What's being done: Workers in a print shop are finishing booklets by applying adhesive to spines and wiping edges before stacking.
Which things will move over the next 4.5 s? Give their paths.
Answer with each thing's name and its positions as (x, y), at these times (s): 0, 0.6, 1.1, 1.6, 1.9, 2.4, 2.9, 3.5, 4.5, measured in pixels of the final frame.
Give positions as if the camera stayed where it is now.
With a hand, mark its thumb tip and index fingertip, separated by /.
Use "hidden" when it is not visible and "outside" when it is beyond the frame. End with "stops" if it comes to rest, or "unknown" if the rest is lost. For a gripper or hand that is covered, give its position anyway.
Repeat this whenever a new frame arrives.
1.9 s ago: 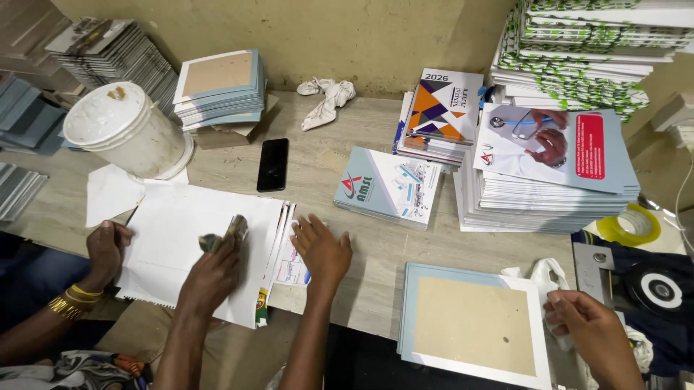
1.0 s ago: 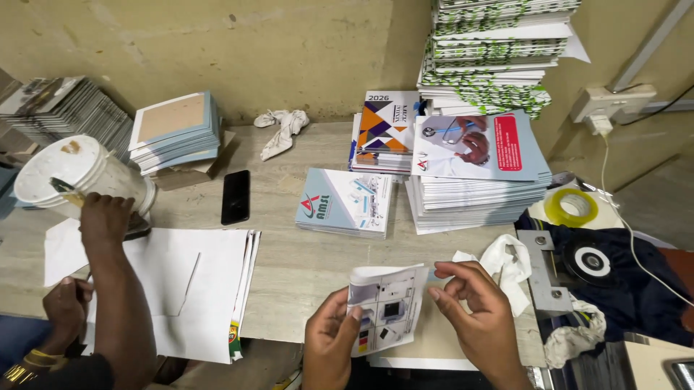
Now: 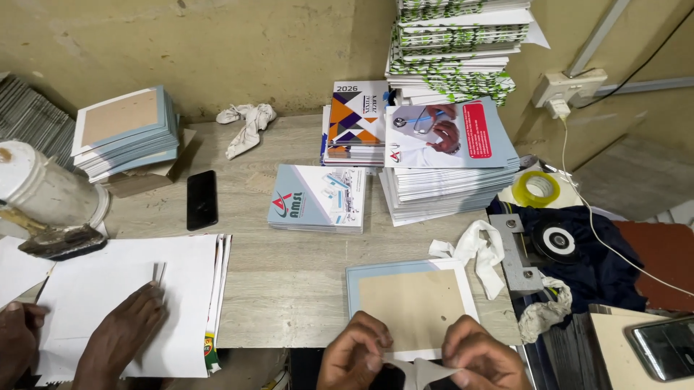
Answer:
printed product-picture sheet: (418, 375) (417, 316) (415, 316) (420, 332) (422, 339) (429, 343) (428, 349) (432, 349) (435, 335)
blue-edged cover board: (410, 305) (410, 305) (400, 258) (410, 273) (411, 285) (410, 295) (411, 297) (411, 300) (414, 288)
left hand: (380, 355)/(379, 355) (349, 282)/(354, 284) (355, 282)/(347, 271) (358, 298)/(354, 280) (355, 308)/(350, 290) (361, 311)/(363, 302) (358, 308)/(364, 307) (368, 317)/(374, 311) (358, 310)/(361, 287)
right hand: (454, 373)/(453, 367) (459, 272)/(466, 278) (458, 271)/(461, 272) (467, 280)/(469, 279) (479, 285)/(488, 301) (488, 283)/(491, 303) (486, 288)/(496, 313) (489, 290)/(487, 302) (494, 285)/(491, 293)

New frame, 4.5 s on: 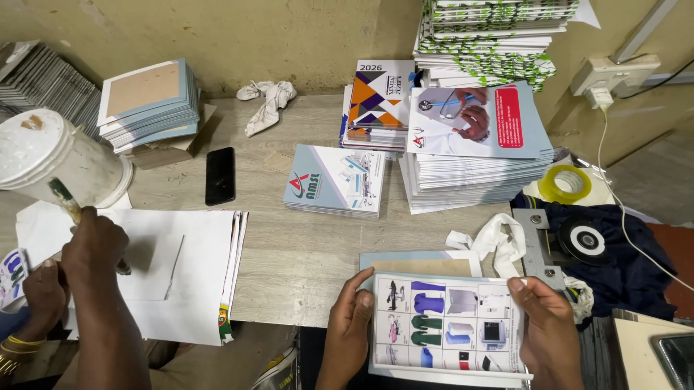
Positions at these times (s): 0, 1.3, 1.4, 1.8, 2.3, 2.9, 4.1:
printed product-picture sheet: (448, 326) (455, 329) (455, 330) (449, 327) (446, 333) (449, 337) (431, 348)
blue-edged cover board: (434, 280) (433, 284) (433, 284) (435, 286) (439, 381) (443, 386) hidden
left hand: (371, 295)/(375, 273) (388, 307)/(379, 299) (386, 303)/(380, 297) (376, 289)/(378, 304) (372, 297)/(370, 316) (371, 302)/(370, 322) (349, 310)/(346, 322)
right hand: (514, 281)/(510, 288) (524, 285)/(521, 299) (524, 285)/(521, 300) (515, 287)/(511, 298) (516, 290)/(514, 307) (518, 295)/(516, 309) (505, 315)/(507, 337)

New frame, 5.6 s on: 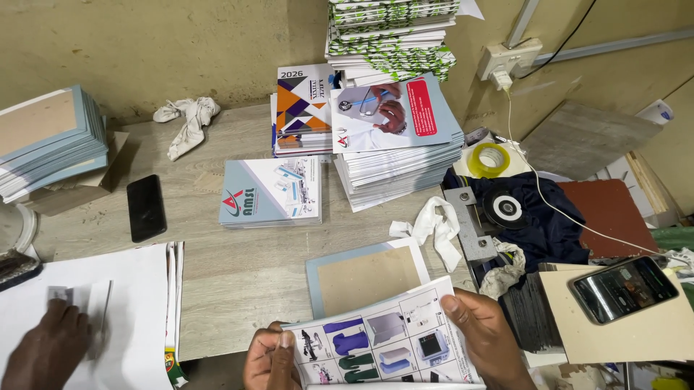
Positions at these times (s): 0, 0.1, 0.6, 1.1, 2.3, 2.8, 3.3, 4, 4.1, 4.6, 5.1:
printed product-picture sheet: (380, 346) (379, 346) (383, 349) (383, 349) (387, 300) (386, 285) (386, 292) (388, 293) (387, 291) (393, 291) (377, 293)
blue-edged cover board: (363, 309) (362, 309) (367, 312) (368, 313) (391, 348) (398, 331) (387, 295) (388, 295) (388, 293) (393, 291) (377, 293)
white wiping cloth: (435, 225) (435, 225) (435, 225) (435, 225) (435, 225) (435, 225) (435, 225) (435, 225) (435, 225) (416, 225) (434, 276)
left hand: (292, 340)/(288, 342) (291, 337)/(287, 343) (293, 339)/(293, 347) (294, 346)/(291, 352) (332, 305)/(298, 271) (398, 352)/(377, 283) (398, 339)/(385, 318) (430, 354)/(414, 315) (413, 360)/(384, 321) (411, 291)/(372, 253) (438, 304)/(409, 257)
right hand: (446, 298)/(470, 328) (445, 298)/(465, 325) (446, 297)/(441, 308) (448, 295)/(432, 285) (437, 264)/(431, 250) (419, 354)/(412, 304) (435, 364)/(430, 327) (441, 361)/(431, 327) (439, 362)/(430, 328) (418, 223)/(425, 217) (428, 269)/(436, 283)

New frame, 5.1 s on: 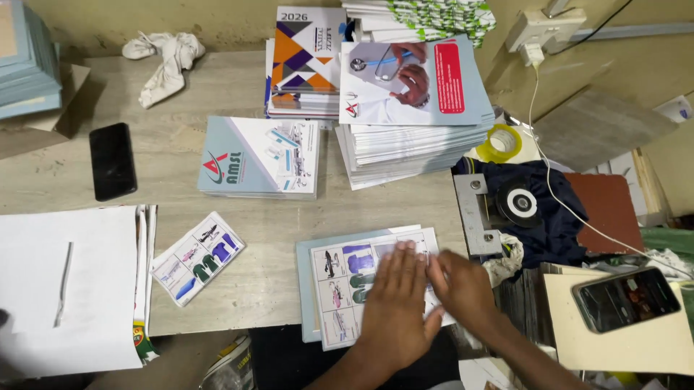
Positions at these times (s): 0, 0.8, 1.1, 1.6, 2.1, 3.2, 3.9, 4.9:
printed product-picture sheet: (374, 287) (382, 287) (386, 285) (383, 265) (383, 270) (377, 285) (391, 292) (389, 347)
blue-edged cover board: (374, 287) (382, 287) (386, 285) (383, 265) (383, 270) (377, 285) (391, 292) (389, 347)
white wiping cloth: (436, 271) (387, 235) (389, 249) (326, 312) (314, 338) (442, 325) (452, 378) (456, 375)
left hand: (440, 305)/(414, 251) (429, 332)/(449, 297) (419, 328)/(440, 304) (426, 328)/(435, 287) (423, 349)/(427, 308) (323, 261)/(307, 227) (306, 353)/(295, 334) (273, 383)/(301, 386)
right hand: (431, 263)/(437, 279) (395, 225)/(405, 238) (328, 239)/(338, 249) (299, 305)/(307, 312) (306, 306)/(331, 312) (461, 300)/(457, 324) (456, 346)/(474, 373) (436, 368)/(421, 358)

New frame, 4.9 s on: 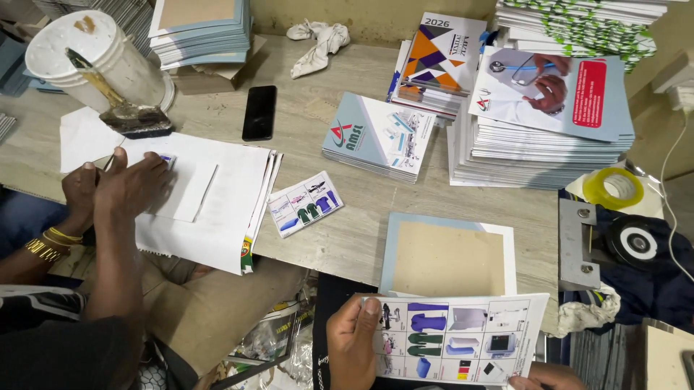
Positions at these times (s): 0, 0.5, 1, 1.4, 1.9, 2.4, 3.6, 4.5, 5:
printed product-picture sheet: (453, 339) (453, 265) (451, 266) (445, 262) (382, 131) (385, 136) stops
blue-edged cover board: (453, 339) (453, 265) (451, 266) (445, 262) (382, 131) (385, 136) stops
white wiping cloth: (523, 385) (546, 279) (564, 246) (522, 242) (518, 232) (518, 218) (532, 229) stops
printed product-picture sheet: (305, 204) (305, 204) (305, 204) (305, 204) (305, 204) (314, 200) (305, 199) (462, 324) (477, 351)
left hand: (374, 300)/(390, 316) (395, 210)/(389, 219) (396, 210)/(389, 216) (378, 207)/(386, 216) (334, 77)/(332, 100) (316, 181)/(318, 165) (325, 212)/(308, 190) (437, 362)/(447, 337) (475, 318)/(482, 305)
right hand: (500, 372)/(485, 360) (549, 272)/(548, 286) (497, 218)/(502, 230) (531, 223)/(538, 224) (534, 235)/(533, 240) (532, 215)/(542, 219) (523, 292)/(522, 283) (484, 292)/(492, 281) (479, 318)/(479, 308)

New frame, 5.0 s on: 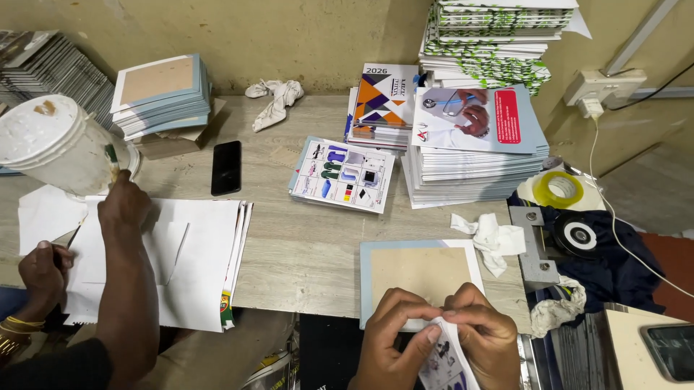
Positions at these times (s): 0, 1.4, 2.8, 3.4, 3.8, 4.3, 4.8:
printed product-picture sheet: (447, 358) (445, 335) (427, 265) (426, 262) (436, 292) (438, 307) (441, 316)
blue-edged cover board: (419, 276) (419, 276) (419, 276) (421, 229) (425, 257) (425, 272) (428, 277)
left hand: (437, 326)/(443, 313) (389, 326)/(386, 329) (367, 247)/(365, 246) (374, 257)/(364, 237) (373, 268)/(372, 256) (366, 280)/(366, 270) (369, 283)/(376, 294)
right hand: (448, 327)/(445, 318) (497, 346)/(493, 334) (470, 246)/(475, 250) (476, 255)/(484, 241) (488, 271)/(485, 266) (489, 282)/(486, 283) (494, 285)/(492, 289)

